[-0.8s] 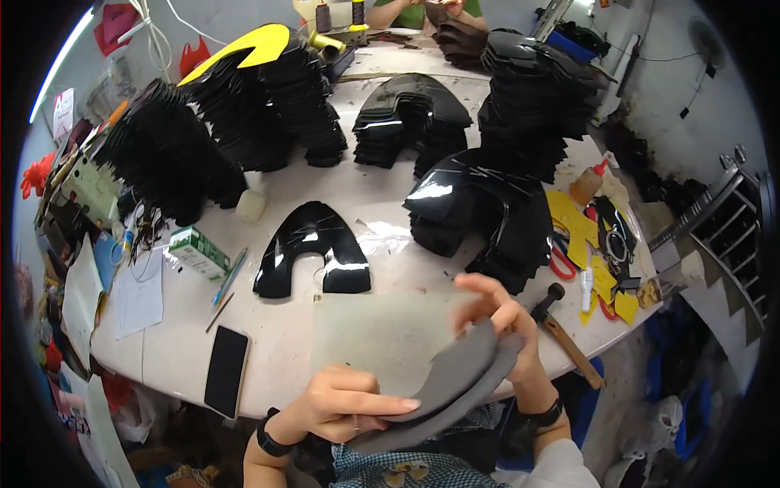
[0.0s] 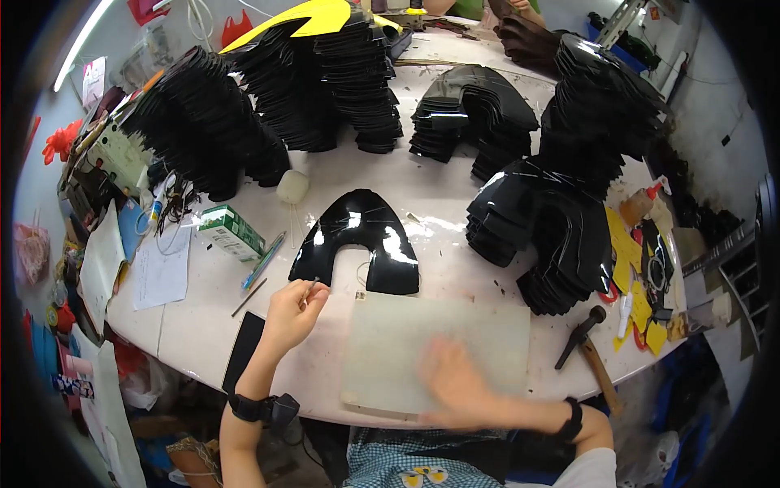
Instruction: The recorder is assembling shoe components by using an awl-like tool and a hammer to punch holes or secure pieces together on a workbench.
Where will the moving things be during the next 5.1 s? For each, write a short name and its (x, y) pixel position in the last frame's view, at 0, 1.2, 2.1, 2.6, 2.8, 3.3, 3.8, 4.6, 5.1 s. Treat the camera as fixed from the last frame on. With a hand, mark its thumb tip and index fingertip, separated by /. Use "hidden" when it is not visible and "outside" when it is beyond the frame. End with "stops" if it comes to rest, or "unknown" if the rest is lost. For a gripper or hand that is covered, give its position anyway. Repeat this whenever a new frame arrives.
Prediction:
thin metal awl punch: (313, 283) hidden hidden hidden (287, 208) hidden hidden (355, 414) (308, 474)
black U-shaped shoe upper: (358, 222) (359, 216) (356, 219) (359, 229) (353, 225) (455, 454) (402, 433) (399, 469) outside
black U-shaped shoe upper: hidden hidden hidden hidden hidden hidden outside (461, 410) (400, 482)
left hand: (324, 293)/(324, 292) (343, 235)/(321, 218) (339, 238)/(325, 219) (340, 254)/(346, 227) (316, 224)/(322, 208) (342, 263)/(342, 250) (383, 413)/(387, 390) (360, 435)/(364, 431) (312, 470)/(319, 476)
right hand: (423, 412)/(423, 356) (381, 238)/(399, 206) (383, 238)/(397, 213) (389, 235)/(391, 213) (393, 233)/(395, 227) (487, 429)/(484, 420) (519, 453)/(508, 453) (505, 406)/(501, 385) (441, 392)/(435, 353)

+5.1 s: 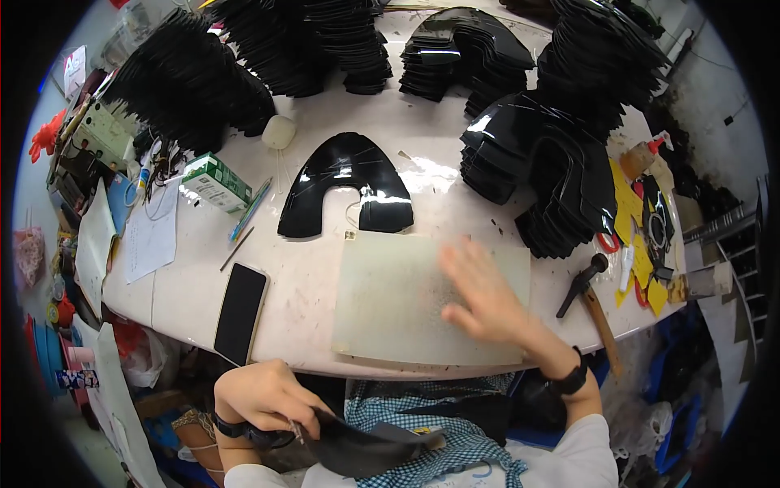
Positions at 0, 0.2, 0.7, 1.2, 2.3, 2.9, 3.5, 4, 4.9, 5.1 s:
hammer with wooden handle: (591, 301) (591, 301) (591, 301) (591, 301) (512, 330) (441, 336) (451, 319) (482, 300) (436, 323) (532, 310)
thin metal awl punch: (299, 432) (284, 438) (345, 328) (390, 246) (343, 277) (347, 272) (364, 286) (347, 275) (335, 272) (332, 271)
black U-shaped shoe upper: (353, 453) (336, 462) (375, 368) (375, 289) (388, 286) stops
black U-shaped shoe upper: (396, 437) (403, 460) (488, 327) (497, 279) stops
left hand: (303, 427)/(311, 433) (296, 441)/(303, 444) (357, 341)/(357, 333) (387, 274)/(386, 255) (357, 283)/(358, 280) (357, 281)/(359, 279) (363, 291)/(365, 287) (360, 290)/(362, 286) (378, 310)/(381, 302) (359, 288)/(360, 284)
right hand: (437, 335)/(429, 293) (426, 443)/(399, 418) (515, 323)/(509, 301) (524, 276)/(527, 242) (520, 353)/(524, 336) (463, 357)/(461, 330) (473, 352)/(461, 322) (485, 340)/(479, 308) (471, 360)/(457, 318) (525, 350)/(521, 317)

